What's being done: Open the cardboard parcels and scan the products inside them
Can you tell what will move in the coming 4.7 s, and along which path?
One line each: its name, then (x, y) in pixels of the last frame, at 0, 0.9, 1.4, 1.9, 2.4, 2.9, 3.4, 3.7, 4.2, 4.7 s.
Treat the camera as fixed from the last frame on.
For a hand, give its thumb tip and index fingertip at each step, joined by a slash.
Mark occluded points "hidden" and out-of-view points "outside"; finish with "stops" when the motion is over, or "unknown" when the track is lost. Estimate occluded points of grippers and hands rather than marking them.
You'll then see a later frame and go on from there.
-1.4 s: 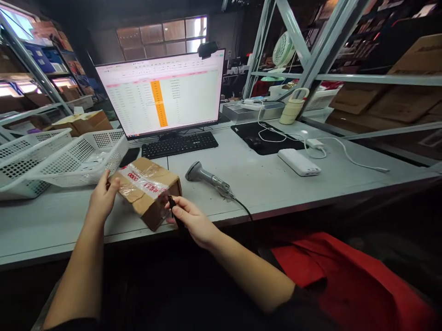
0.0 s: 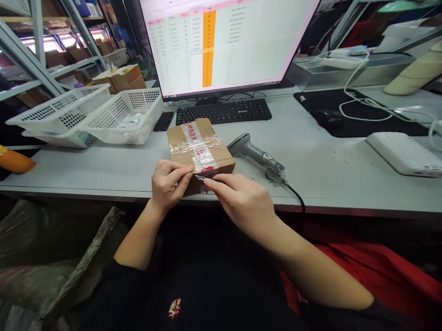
cardboard parcel with red-and-white tape: (199, 152) (194, 152) (194, 151) (197, 152) (197, 152) (199, 153) (190, 152) (206, 169) (193, 171) (188, 174)
black utility knife: (203, 178) (207, 176) (211, 173) (234, 168) (210, 174) (249, 170) (236, 166) (239, 140) (239, 164) (222, 173)
left hand: (189, 172)/(192, 168) (191, 172)/(196, 170) (193, 171)/(197, 170) (196, 170)/(198, 171) (195, 169)/(196, 171) (180, 166)/(186, 157) (157, 144)/(155, 134) (179, 200)/(172, 182) (195, 206)/(194, 193) (195, 209)/(194, 198)
right hand: (216, 185)/(204, 180) (221, 181)/(209, 177) (221, 176)/(212, 173) (241, 175)/(233, 171) (222, 176)/(213, 172) (243, 170)/(235, 164) (228, 155)/(225, 158) (231, 145)/(229, 149) (213, 170)/(202, 171) (195, 181)/(196, 184)

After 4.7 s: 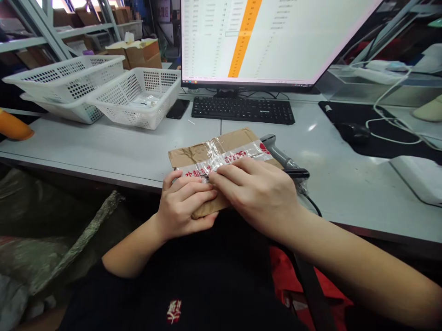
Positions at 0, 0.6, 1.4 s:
cardboard parcel with red-and-white tape: (218, 169) (228, 165) (218, 172)
black utility knife: (259, 175) (358, 152) (363, 174)
left hand: (216, 208)/(216, 196) (212, 195)/(215, 174) (217, 166)/(219, 148)
right hand: (222, 178)/(220, 181) (317, 146)/(313, 148) (232, 171)/(230, 169)

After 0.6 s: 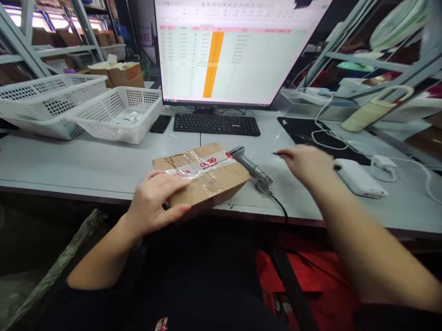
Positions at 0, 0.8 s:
black utility knife: (304, 159) (303, 177)
left hand: (191, 204)/(193, 185) (197, 177)/(198, 161)
right hand: (276, 155)/(274, 157) (209, 181)/(209, 179)

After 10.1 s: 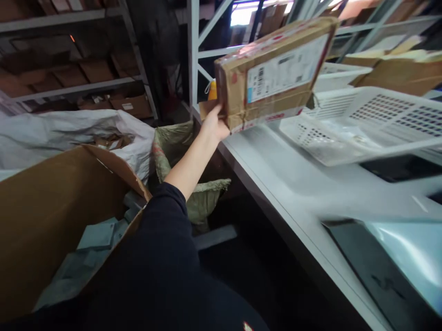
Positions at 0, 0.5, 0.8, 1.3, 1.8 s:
light blue product box: (394, 267) (394, 267) (394, 267) outside hidden

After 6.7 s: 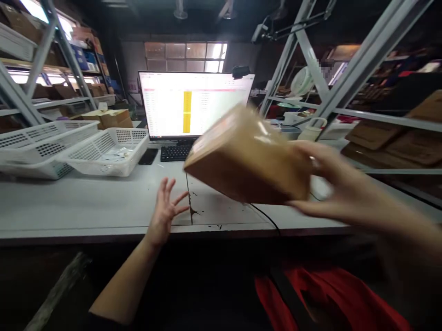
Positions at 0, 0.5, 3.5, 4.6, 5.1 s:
black utility knife: hidden hidden hidden (258, 185) (191, 200)
cardboard parcel with clear tape: (266, 254) (159, 189) (137, 204) (155, 196) (159, 197)
left hand: (169, 201)/(168, 177) (132, 192)/(134, 183) (126, 222)/(115, 209) (147, 233)/(124, 205) (166, 207)/(167, 195)

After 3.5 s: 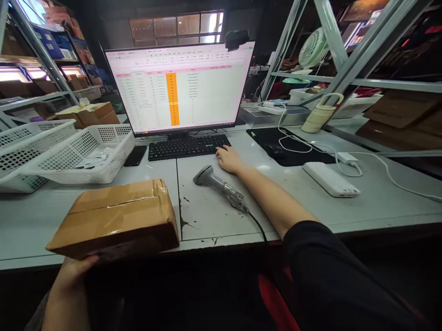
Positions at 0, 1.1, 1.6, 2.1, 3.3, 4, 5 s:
black utility knife: hidden (260, 178) (183, 207) (167, 222) (184, 179) hidden (191, 220)
cardboard parcel with clear tape: (116, 221) (116, 229) (122, 230) (123, 228) (129, 236) (161, 209) (162, 212)
left hand: (100, 248)/(92, 229) (104, 285)/(60, 256) (135, 239)/(135, 224) (130, 241)/(132, 227) (96, 289)/(83, 283) (153, 236)/(148, 214) (167, 231)/(165, 219)
right hand: (220, 161)/(216, 158) (257, 183)/(258, 182) (194, 234)/(180, 232) (176, 242)/(156, 244) (174, 174)/(172, 183) (162, 157)/(165, 165) (205, 247)/(192, 249)

